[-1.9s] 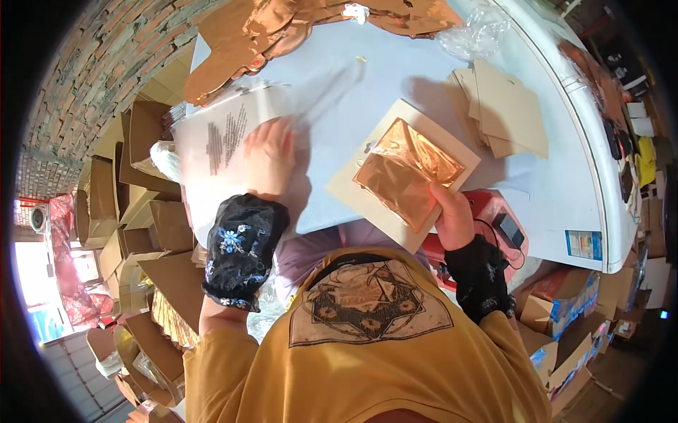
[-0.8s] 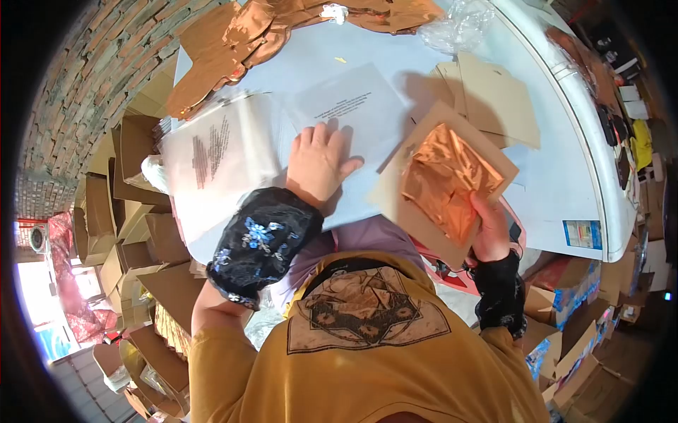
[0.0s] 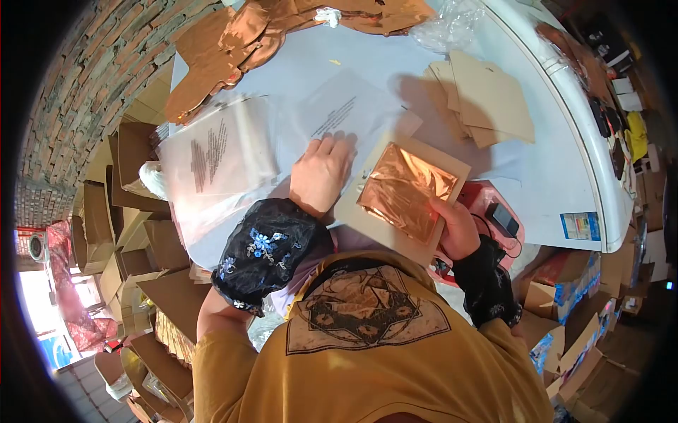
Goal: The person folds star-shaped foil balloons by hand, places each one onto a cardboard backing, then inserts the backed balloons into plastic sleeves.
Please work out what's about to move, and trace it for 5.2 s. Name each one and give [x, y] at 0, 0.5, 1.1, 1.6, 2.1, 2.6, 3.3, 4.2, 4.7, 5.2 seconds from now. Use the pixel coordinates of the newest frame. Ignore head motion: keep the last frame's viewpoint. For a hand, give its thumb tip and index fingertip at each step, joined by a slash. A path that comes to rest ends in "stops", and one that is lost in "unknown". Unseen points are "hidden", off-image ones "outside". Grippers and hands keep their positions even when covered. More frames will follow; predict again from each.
folded copper foil balloon on cardboard backing: [404, 196] [409, 173] [402, 172] [401, 172] [405, 172] [413, 182] [403, 222] [400, 206] [403, 203] [409, 190]
clear plastic sleeve with printed text: [337, 118] [331, 124] [324, 122] [320, 117] [319, 116] [328, 114] [345, 133] [340, 135] [339, 136] [340, 142]
left hand: [350, 155]/[345, 152] [345, 164]/[342, 159] [337, 169]/[339, 156] [353, 190]/[360, 184] [330, 165]/[331, 146] [345, 157]/[335, 145] [347, 179]/[343, 165] [349, 179]/[341, 177] [349, 176]/[341, 177] [351, 191]/[347, 189]
right hand: [436, 196]/[436, 212] [434, 178]/[427, 187] [427, 177]/[418, 176] [424, 179]/[412, 176] [432, 176]/[421, 171] [441, 187]/[432, 187] [433, 221]/[427, 225] [431, 209]/[427, 218] [434, 203]/[423, 205] [434, 196]/[423, 194]

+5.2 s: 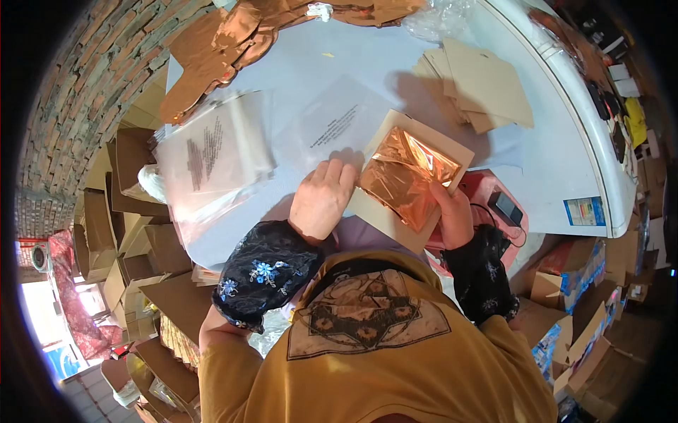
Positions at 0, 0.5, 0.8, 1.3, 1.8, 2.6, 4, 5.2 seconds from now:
folded copper foil balloon on cardboard backing: [409, 179] [405, 179] [405, 180] [416, 189] [421, 189] [419, 183] [405, 170] [403, 174]
clear plastic sleeve with printed text: [336, 131] [338, 124] [339, 124] [358, 122] [363, 119] [365, 123] [356, 117] [359, 134]
left hand: [349, 180]/[344, 179] [333, 186]/[331, 182] [331, 191]/[331, 182] [344, 187]/[345, 181] [344, 178]/[348, 161] [359, 185]/[356, 182] [364, 151]/[361, 118] [387, 195]/[385, 153]
right hand: [434, 183]/[423, 182] [430, 186]/[424, 177] [432, 188]/[425, 180] [439, 199]/[429, 198] [448, 199]/[439, 192] [442, 197]/[435, 190] [426, 183]/[425, 170] [419, 183]/[421, 170]

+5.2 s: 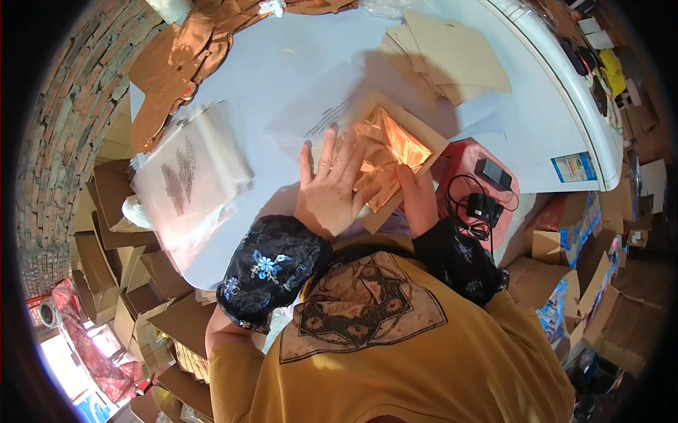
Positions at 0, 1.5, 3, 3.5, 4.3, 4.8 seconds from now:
folded copper foil balloon on cardboard backing: [383, 159] [340, 205] [333, 200] [328, 193] [327, 165] [324, 156]
clear plastic sleeve with printed text: [331, 127] [311, 163] [325, 176] [324, 180] [324, 157] [320, 150]
left hand: [370, 184]/[361, 142] [303, 210]/[305, 199] [263, 200]/[293, 193] [265, 212]/[294, 206] [303, 202]/[281, 184] [328, 198]/[291, 157]
right hand: [401, 166]/[401, 152] [383, 153]/[382, 162] [394, 185]/[381, 200] [391, 198]/[379, 209] [378, 184]/[382, 177] [375, 167]/[387, 145]

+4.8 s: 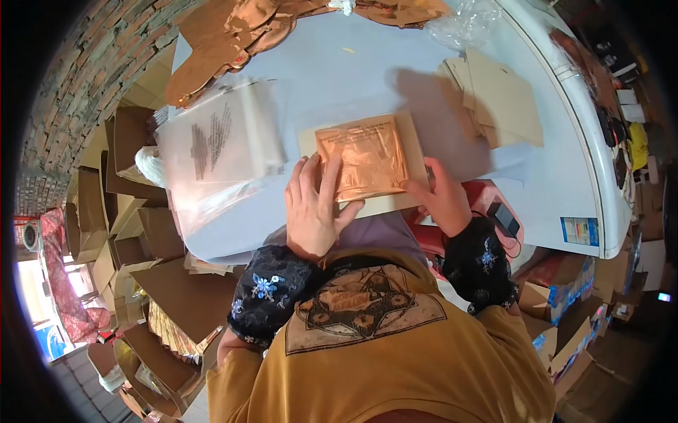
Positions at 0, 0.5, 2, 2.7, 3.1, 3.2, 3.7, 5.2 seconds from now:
folded copper foil balloon on cardboard backing: [362, 163] [362, 153] [359, 135] [366, 125] [363, 122] [363, 121] [362, 126] [351, 177]
clear plastic sleeve with printed text: [360, 155] [360, 147] [357, 129] [366, 118] [362, 116] [363, 115] [362, 120] [351, 179]
left hand: [356, 203]/[334, 155] [371, 206]/[342, 145] [365, 183]/[340, 134] [342, 173]/[309, 127] [327, 161]/[300, 132] [326, 159]/[301, 131] [330, 160]/[320, 148] [327, 226]/[321, 216]
right hand: [406, 186]/[421, 168] [408, 194]/[427, 144] [415, 142]/[413, 146] [426, 137]/[416, 144] [425, 131]/[414, 139] [426, 132]/[414, 140] [422, 132]/[410, 139] [406, 215]/[396, 206]

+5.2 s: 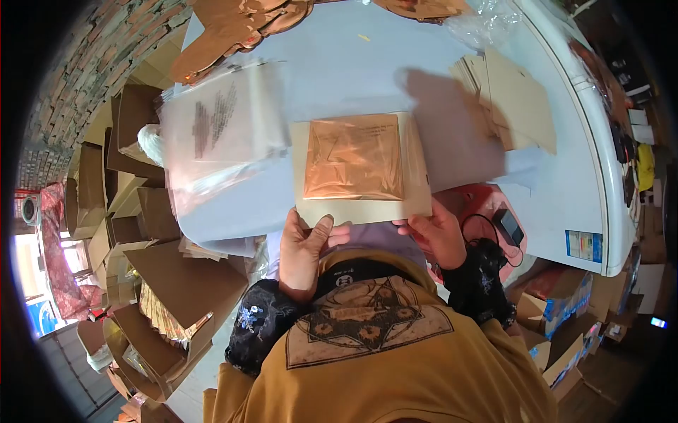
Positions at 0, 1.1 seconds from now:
left hand: [328, 216]/[323, 205] [351, 214]/[349, 213]
right hand: [413, 211]/[403, 202] [404, 199]/[399, 200]

